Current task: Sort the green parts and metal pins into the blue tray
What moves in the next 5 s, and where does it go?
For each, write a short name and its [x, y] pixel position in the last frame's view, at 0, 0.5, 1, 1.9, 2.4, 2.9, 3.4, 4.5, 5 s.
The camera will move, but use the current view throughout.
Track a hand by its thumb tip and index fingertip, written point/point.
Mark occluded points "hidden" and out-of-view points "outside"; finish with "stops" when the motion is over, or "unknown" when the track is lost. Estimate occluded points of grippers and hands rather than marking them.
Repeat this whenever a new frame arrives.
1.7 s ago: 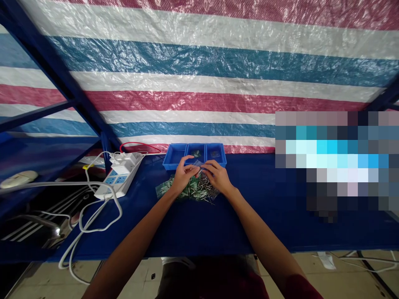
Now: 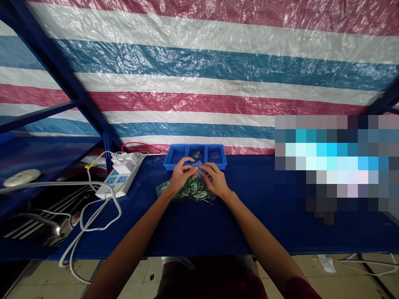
small clear plastic bag: [198, 165] [201, 167] [207, 165] [209, 152] [213, 154] [216, 155] stops
left hand: [198, 168]/[195, 163] [199, 169]/[196, 168] [193, 163]/[193, 167] [191, 194]/[191, 176] [190, 196]/[191, 176] [189, 198]/[190, 174] [191, 197]/[192, 174] [189, 194]/[191, 174] [187, 189]/[190, 174]
right hand: [204, 174]/[198, 168] [207, 171]/[201, 164] [209, 165]/[209, 167] [213, 162]/[211, 153] [206, 163]/[207, 150] [202, 205]/[201, 176] [199, 196]/[200, 174] [199, 191]/[201, 173] [206, 180]/[203, 174]

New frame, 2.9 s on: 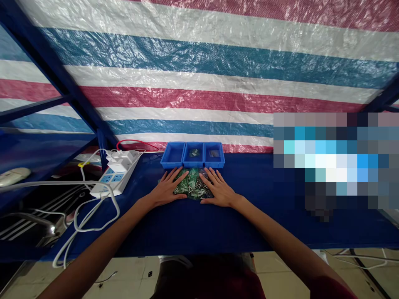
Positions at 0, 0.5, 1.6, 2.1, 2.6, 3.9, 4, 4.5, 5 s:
left hand: [187, 197]/[188, 173] [189, 195]/[190, 173] [187, 192]/[189, 173] [184, 188]/[188, 173] [192, 158]/[196, 158] [191, 165]/[195, 164] [190, 161]/[194, 161] [190, 162]/[193, 160] [196, 171]/[196, 170]
right hand: [199, 203]/[199, 175] [197, 195]/[198, 173] [197, 190]/[199, 172] [204, 179]/[201, 172] [198, 172]/[201, 168] [200, 172]/[200, 174] [200, 169]/[199, 171] [201, 165]/[203, 167] [201, 167]/[202, 168]

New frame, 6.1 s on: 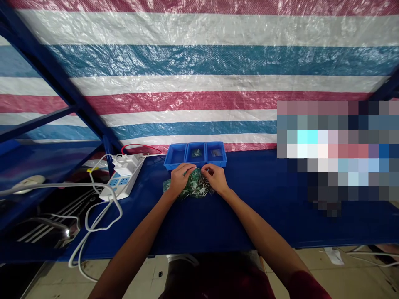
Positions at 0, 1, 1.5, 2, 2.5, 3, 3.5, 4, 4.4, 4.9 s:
thin metal pin: [199, 169] [199, 169] [201, 168] [201, 168] [199, 168] [198, 169] [197, 165] [179, 153] [179, 153] hidden
left hand: [194, 168]/[196, 168] [196, 169]/[195, 171] [195, 168]/[196, 168] [198, 170]/[199, 169] [194, 168]/[197, 166] [196, 169]/[196, 167] [191, 166]/[191, 169] [175, 156]/[171, 151] [176, 159]/[175, 157] [187, 164]/[190, 162]
right hand: [203, 170]/[201, 172] [203, 168]/[201, 171] [204, 166]/[202, 170] [206, 165]/[204, 170] [204, 166]/[202, 168] [202, 169]/[200, 172] [205, 166]/[202, 168] [212, 163]/[209, 164] [219, 161]/[218, 156] [196, 176]/[200, 178]

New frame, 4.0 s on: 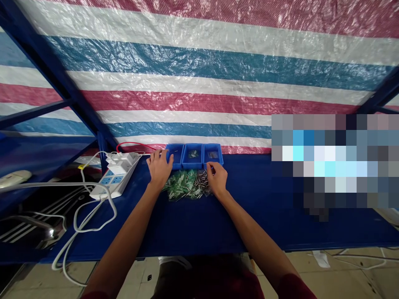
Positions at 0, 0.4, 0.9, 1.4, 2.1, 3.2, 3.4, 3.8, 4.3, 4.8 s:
small green plastic packet: hidden hidden hidden [195, 173] [194, 167] [194, 169] [192, 167] [195, 168] [195, 168] [194, 154]
left hand: [171, 156]/[168, 151] [172, 160]/[171, 158] [184, 165]/[186, 163] [188, 167]/[192, 165] [191, 168]/[188, 166] [192, 170]/[191, 169] [190, 168]/[186, 167] [192, 170]/[192, 169] [193, 171]/[192, 170] [186, 152]/[179, 142]
right hand: [209, 165]/[205, 166] [215, 164]/[214, 158] [192, 178]/[196, 180] [200, 168]/[200, 173] [203, 168]/[200, 166] [200, 169]/[198, 171] [199, 169]/[198, 170] [204, 167]/[201, 170] [203, 167]/[200, 168] [208, 164]/[204, 165]

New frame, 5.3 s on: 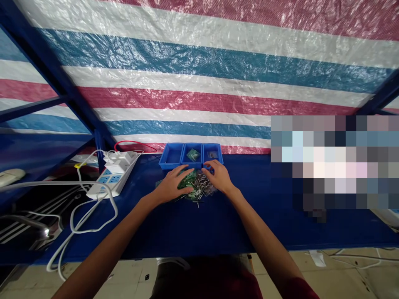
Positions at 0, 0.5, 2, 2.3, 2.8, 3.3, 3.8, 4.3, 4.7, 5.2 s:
left hand: [193, 188]/[193, 170] [188, 201]/[187, 174] [189, 193]/[186, 171] [180, 184]/[177, 170] [177, 180]/[180, 170] [183, 186]/[185, 172] [189, 170]/[191, 166] [190, 168]/[193, 167] stops
right hand: [203, 169]/[203, 166] [192, 205]/[193, 176] unknown

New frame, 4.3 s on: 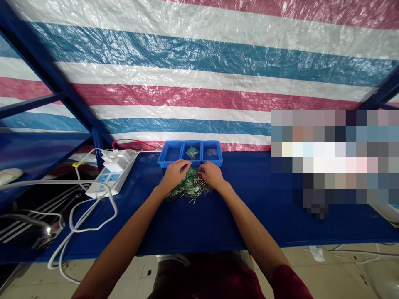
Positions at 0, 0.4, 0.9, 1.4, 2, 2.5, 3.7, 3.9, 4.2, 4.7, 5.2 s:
thin metal pin: hidden [201, 168] [196, 166] [195, 166] [195, 167] [196, 167] [194, 166] [192, 168] [196, 168] [187, 160] hidden
left hand: [190, 165]/[192, 165] [189, 167]/[192, 166] [192, 167]/[193, 167] [192, 166]/[193, 167] [191, 166]/[191, 168] [193, 167]/[191, 171] [192, 166]/[191, 164] [192, 167]/[190, 164] [193, 167]/[192, 168] [182, 162]/[184, 162] [171, 154]/[170, 148]
right hand: [200, 172]/[199, 172] [204, 171]/[202, 169] [202, 165]/[199, 166] [201, 165]/[197, 166] [199, 166]/[197, 172] [199, 166]/[197, 170] [199, 167]/[195, 168] [195, 171]/[192, 172] [199, 167]/[197, 172] [201, 166]/[197, 170] [204, 164]/[202, 168]

